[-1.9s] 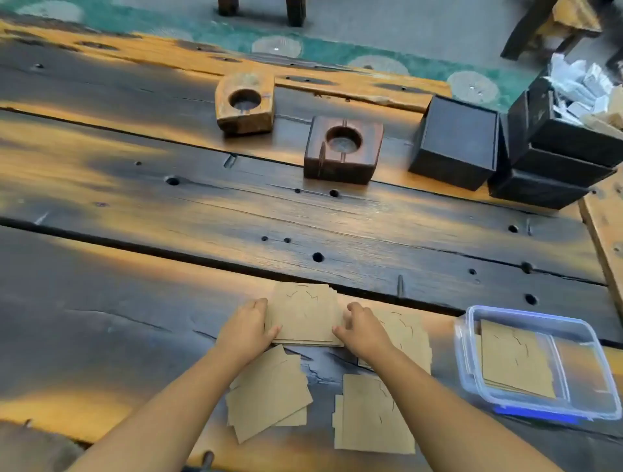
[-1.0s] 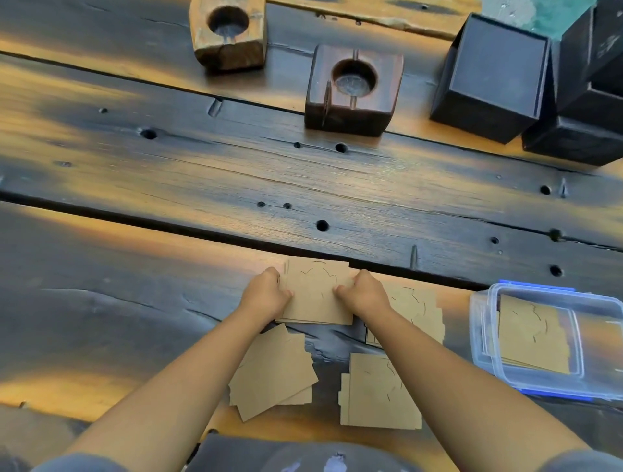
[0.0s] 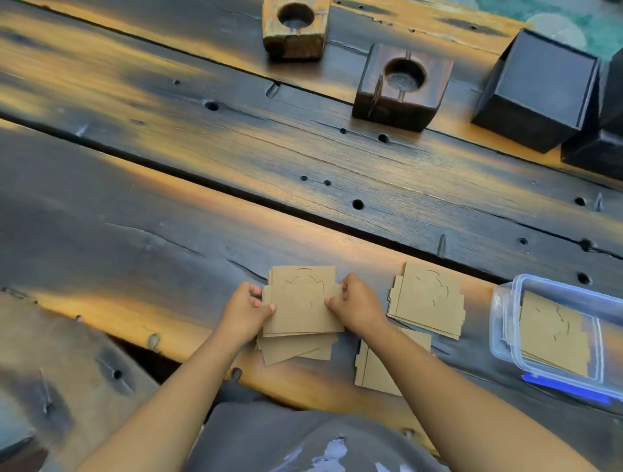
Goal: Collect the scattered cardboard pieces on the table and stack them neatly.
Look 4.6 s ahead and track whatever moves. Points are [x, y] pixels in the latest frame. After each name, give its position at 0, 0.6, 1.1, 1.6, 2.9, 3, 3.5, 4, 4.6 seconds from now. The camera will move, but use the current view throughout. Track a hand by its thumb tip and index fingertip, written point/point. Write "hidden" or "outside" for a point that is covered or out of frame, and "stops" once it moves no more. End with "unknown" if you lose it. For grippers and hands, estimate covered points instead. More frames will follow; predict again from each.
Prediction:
stack of die-cut cardboard pieces: [302, 301] [295, 324] [301, 323] [301, 325] [404, 365] [404, 365] [402, 365] [415, 356] [432, 300]
left hand: [273, 307]/[261, 300] [270, 338]/[256, 328] [272, 325]/[264, 313] [271, 322]/[260, 313] [376, 361]/[360, 350] [377, 362]/[360, 351] [380, 363]/[356, 338] [392, 351]/[373, 335] [417, 300]/[394, 280]
right hand: [328, 296]/[341, 291] [322, 315]/[332, 306] [328, 322]/[341, 316] [325, 328]/[337, 325] [429, 375]/[441, 373] [429, 374]/[441, 372] [429, 363]/[445, 363] [436, 352]/[450, 354] [454, 304]/[464, 304]

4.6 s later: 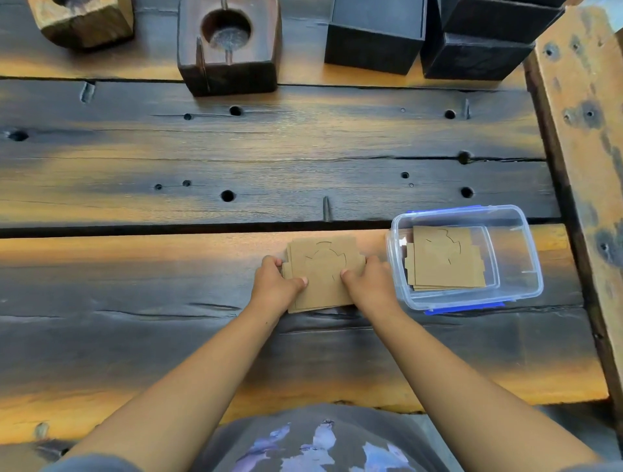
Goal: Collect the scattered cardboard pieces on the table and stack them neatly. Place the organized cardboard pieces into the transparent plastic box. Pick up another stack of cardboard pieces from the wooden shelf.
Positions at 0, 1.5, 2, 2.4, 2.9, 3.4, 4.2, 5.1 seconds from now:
stack of die-cut cardboard pieces: [324, 272] [358, 294] [496, 262] [481, 255] [462, 255] [483, 258] [502, 292] hidden
left hand: [307, 279]/[284, 265] [325, 290]/[308, 276] [450, 259]/[433, 245] [443, 258]/[426, 248] [427, 259]/[408, 255] [447, 265]/[434, 253] [596, 444]/[593, 430] outside
right hand: [344, 270]/[358, 263] [379, 285]/[392, 275] [503, 249]/[511, 248] [490, 249]/[489, 249] [471, 253]/[475, 253] [491, 262]/[495, 254] outside outside

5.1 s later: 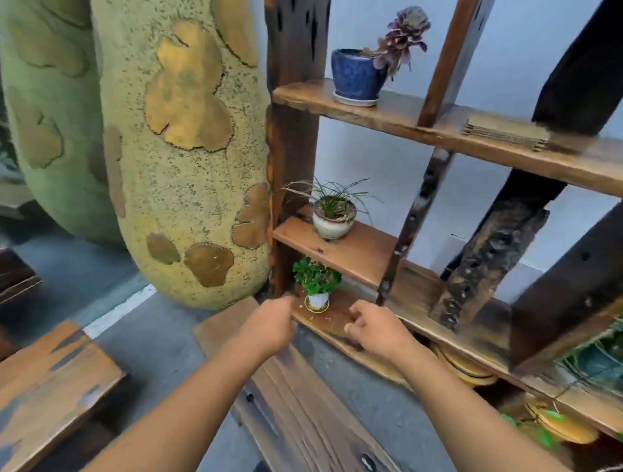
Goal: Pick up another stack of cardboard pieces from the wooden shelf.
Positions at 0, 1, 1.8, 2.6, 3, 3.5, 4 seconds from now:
stack of plain flapped cardboard pieces: [506, 131] [500, 96] [510, 113] [518, 135] [499, 233] [488, 346] outside
left hand: [288, 321]/[290, 314] [480, 109]/[473, 103] [490, 126]/[474, 117] [492, 152]/[481, 136] [474, 236]/[468, 223] [465, 340]/[470, 327] outside
right hand: [346, 326]/[350, 315] [524, 121]/[535, 118] [523, 134]/[533, 137] [521, 170]/[544, 167] [500, 266]/[532, 267] [487, 381]/[526, 402] outside

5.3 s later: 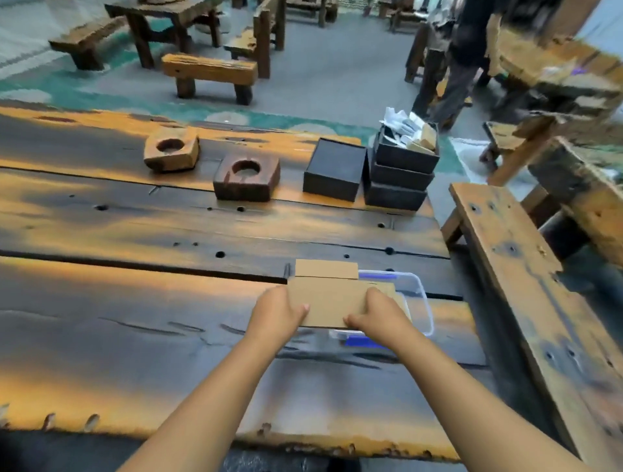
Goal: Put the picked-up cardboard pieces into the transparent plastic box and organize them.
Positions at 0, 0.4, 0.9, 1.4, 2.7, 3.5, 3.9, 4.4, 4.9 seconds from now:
stack of plain flapped cardboard pieces: [327, 294] [381, 286] [379, 299] [376, 306] [375, 311] [378, 317] stops
left hand: [307, 302]/[295, 297] [357, 286]/[349, 291] [357, 300]/[349, 299] [354, 306]/[344, 300] [371, 308]/[344, 305] [370, 318]/[347, 317] [379, 317]/[345, 312] [371, 322]/[341, 306] [375, 316]/[351, 314]
right hand: [346, 317]/[365, 309] [404, 301]/[412, 299] [405, 308]/[412, 306] [399, 315]/[405, 309] [383, 308]/[391, 306] [382, 310]/[391, 304] [384, 311]/[394, 302] [383, 315]/[393, 301] [383, 315]/[393, 307]

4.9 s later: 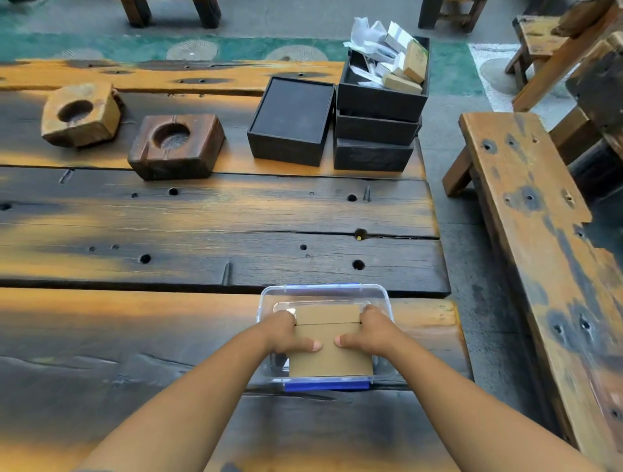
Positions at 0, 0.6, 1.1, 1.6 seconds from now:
left hand: [321, 345]/[298, 333] [321, 351]/[294, 325] [321, 350]/[291, 327] [322, 349]/[287, 321]

